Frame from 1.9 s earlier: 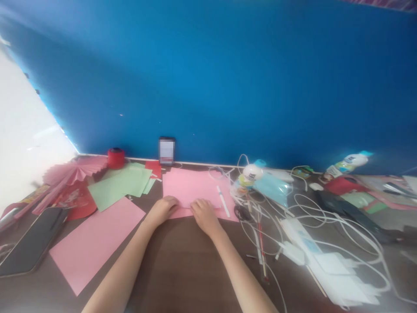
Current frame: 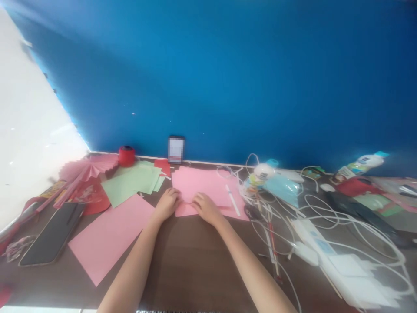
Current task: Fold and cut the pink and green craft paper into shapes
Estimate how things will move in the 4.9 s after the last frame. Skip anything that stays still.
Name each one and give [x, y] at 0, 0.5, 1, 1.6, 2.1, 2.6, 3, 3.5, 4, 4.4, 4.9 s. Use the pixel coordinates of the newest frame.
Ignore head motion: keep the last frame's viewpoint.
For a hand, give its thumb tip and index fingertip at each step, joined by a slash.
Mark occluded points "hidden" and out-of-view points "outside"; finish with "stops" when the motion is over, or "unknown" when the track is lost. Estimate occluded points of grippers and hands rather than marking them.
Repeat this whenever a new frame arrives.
left hand: [181, 199]/[182, 198] [181, 199]/[183, 198] [185, 201]/[184, 201] [184, 200]/[183, 203] [184, 200]/[182, 203] [183, 200]/[182, 203] [184, 200]/[182, 203] [180, 197]/[180, 195] [183, 208]/[189, 200] [190, 216]/[190, 200] [193, 216]/[193, 199]
right hand: [191, 203]/[192, 205] [191, 203]/[193, 207] [194, 203]/[196, 205] [197, 202]/[198, 205] [195, 200]/[199, 203] [195, 200]/[199, 203] [193, 204]/[188, 202] [195, 208]/[186, 201] [194, 209]/[187, 202] [199, 203]/[197, 203] [200, 201]/[201, 204]

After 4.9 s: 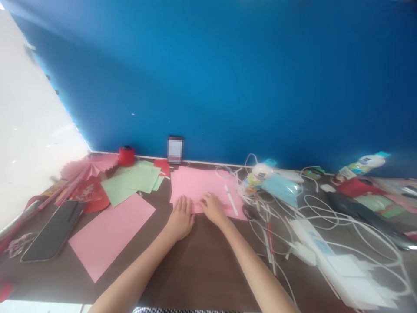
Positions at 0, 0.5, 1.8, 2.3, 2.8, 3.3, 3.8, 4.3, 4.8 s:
folded pink and green paper strip: [197, 205] [198, 206] [197, 200] [191, 211] [202, 202] stops
black-handled scissors: [251, 210] [251, 210] [251, 210] [251, 210] [251, 210] [251, 210] [251, 212] [257, 216] [225, 225]
left hand: [192, 215]/[191, 199] [191, 214]/[192, 200] [185, 206]/[182, 198] [189, 206]/[191, 205] [205, 207]/[204, 202] [209, 212]/[205, 209] [208, 214]/[206, 199] [207, 215]/[203, 195] [208, 216]/[204, 195]
right hand: [198, 201]/[200, 203] [205, 203]/[206, 203] [217, 209]/[214, 211] [205, 228]/[208, 218] [211, 224]/[211, 229] [207, 225]/[207, 230] [257, 212]/[255, 212] [257, 220]/[256, 219] [211, 229]/[218, 233]

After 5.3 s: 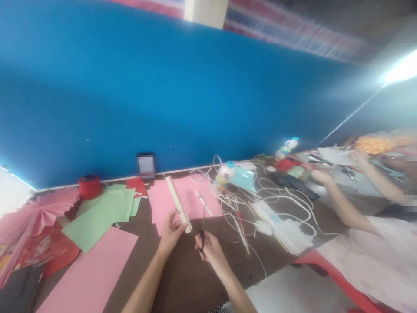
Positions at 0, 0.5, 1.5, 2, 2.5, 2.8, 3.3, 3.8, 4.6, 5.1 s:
folded pink and green paper strip: [179, 204] [179, 204] [180, 205] [179, 205] [179, 205] [186, 209] [183, 214] [183, 216] [184, 219] [185, 221]
black-handled scissors: [203, 231] [197, 242] [195, 240] [195, 239] [194, 238] [197, 239] [196, 241] [197, 244] stops
left hand: [186, 223]/[180, 214] [186, 222]/[176, 224] [187, 224]/[179, 224] [186, 223]/[178, 225] [188, 223]/[178, 225] [192, 229]/[184, 226] [187, 224]/[181, 222] [186, 223]/[179, 215] [190, 227]/[182, 230] [191, 229]/[182, 232]
right hand: [196, 235]/[198, 242] [196, 243]/[197, 259] [195, 243]/[200, 260] [195, 244]/[200, 261] [193, 249]/[199, 259] [196, 243]/[202, 259] [194, 248]/[201, 261] [196, 250]/[203, 263] stops

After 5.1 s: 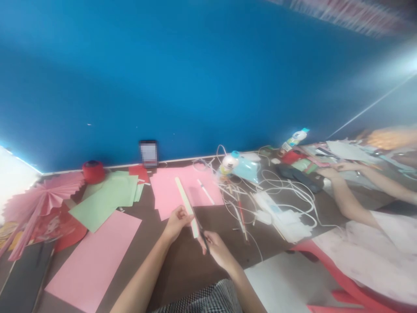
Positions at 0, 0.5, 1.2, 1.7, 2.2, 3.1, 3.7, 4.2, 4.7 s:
folded pink and green paper strip: [188, 208] [189, 210] [189, 213] [192, 219] [191, 219] [191, 221] [193, 226] [195, 229] [195, 232]
left hand: [194, 215]/[185, 217] [196, 218]/[191, 217] [191, 213]/[194, 217] [194, 217]/[195, 219] [193, 216]/[194, 219] [191, 215]/[193, 217] [190, 212]/[189, 217] [192, 215]/[193, 218] [193, 215]/[192, 220]
right hand: [198, 235]/[204, 248] [198, 236]/[198, 243] [197, 238]/[197, 245] [198, 234]/[202, 248] [196, 234]/[199, 247] [196, 237]/[193, 241] [197, 236]/[197, 246] [197, 236]/[195, 244] [197, 233]/[193, 243]

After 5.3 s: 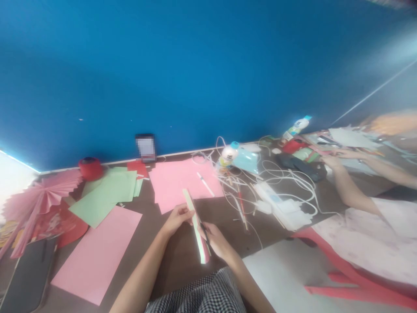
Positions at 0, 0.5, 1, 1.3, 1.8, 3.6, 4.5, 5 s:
folded pink and green paper strip: [196, 226] [195, 230] [196, 233] [195, 233] [198, 234] [200, 244] [197, 253] [194, 254]
left hand: [195, 211]/[196, 215] [187, 202]/[186, 207] [188, 204]/[186, 210] [187, 203]/[185, 209] [188, 205]/[188, 209] [190, 206]/[187, 213] [193, 210]/[190, 216] [194, 211]/[191, 216]
right hand: [198, 223]/[191, 228] [197, 230]/[194, 236] [197, 228]/[196, 237] [197, 227]/[195, 236] [197, 227]/[196, 235] [196, 226]/[192, 233] [197, 224]/[190, 229] [196, 221]/[191, 229]

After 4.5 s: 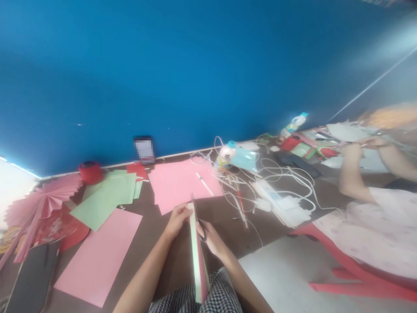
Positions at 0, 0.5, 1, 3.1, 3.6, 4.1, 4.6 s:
folded pink and green paper strip: [197, 252] [194, 254] [190, 255] [181, 213] [180, 212] [179, 211] [174, 211]
black-handled scissors: [197, 219] [198, 218] [203, 213] [243, 198] stops
left hand: [192, 210]/[189, 216] [193, 211]/[191, 216] [193, 212]/[190, 217] [159, 203]/[158, 205] [166, 205]/[164, 201] [169, 205]/[168, 201] [160, 204]/[159, 204]
right hand: [196, 223]/[190, 229] [196, 221]/[191, 229] [200, 217]/[199, 228] unknown

